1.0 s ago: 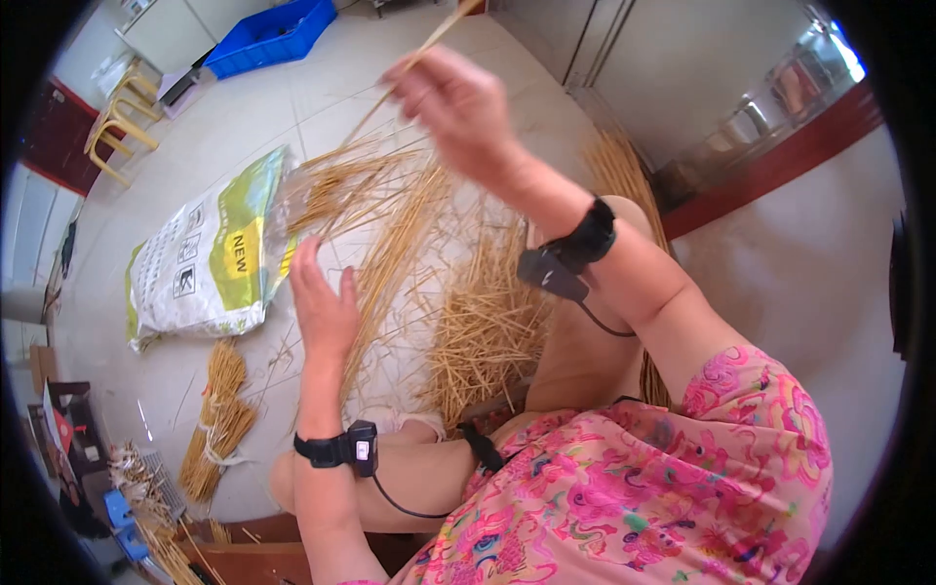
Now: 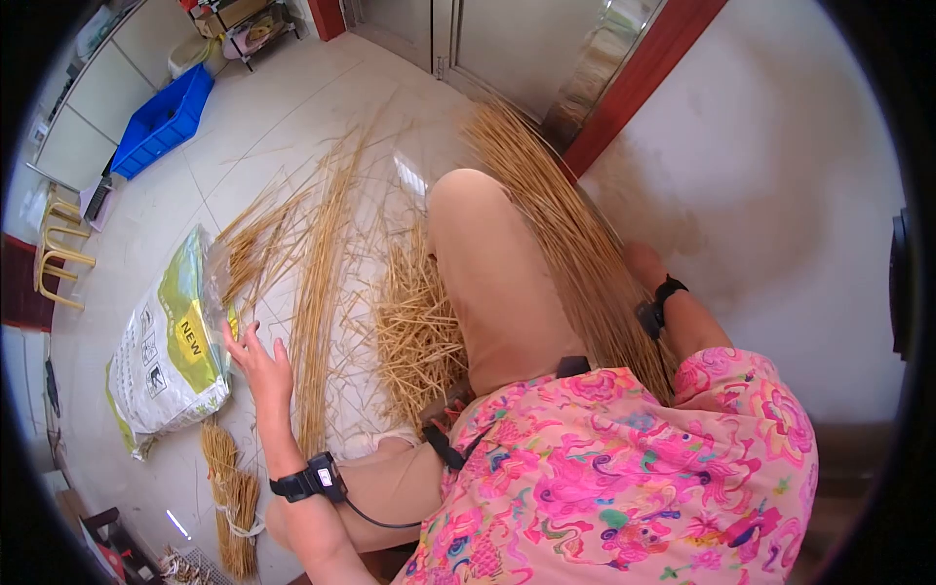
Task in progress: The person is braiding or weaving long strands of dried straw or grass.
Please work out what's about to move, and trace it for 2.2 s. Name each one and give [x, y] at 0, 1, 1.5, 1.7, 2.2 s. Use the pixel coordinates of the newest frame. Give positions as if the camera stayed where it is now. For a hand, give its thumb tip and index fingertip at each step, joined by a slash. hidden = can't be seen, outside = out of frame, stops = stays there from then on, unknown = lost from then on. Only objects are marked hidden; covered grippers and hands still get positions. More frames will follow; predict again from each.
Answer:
left hand: [274, 343]/[252, 322] [310, 390]/[311, 392] [285, 383]/[283, 381] [288, 378]/[287, 377] [270, 379]/[269, 376]
right hand: [628, 254]/[629, 253] [292, 309]/[290, 299] [297, 320]/[294, 308] [295, 322]/[292, 308] [306, 313]/[303, 298]

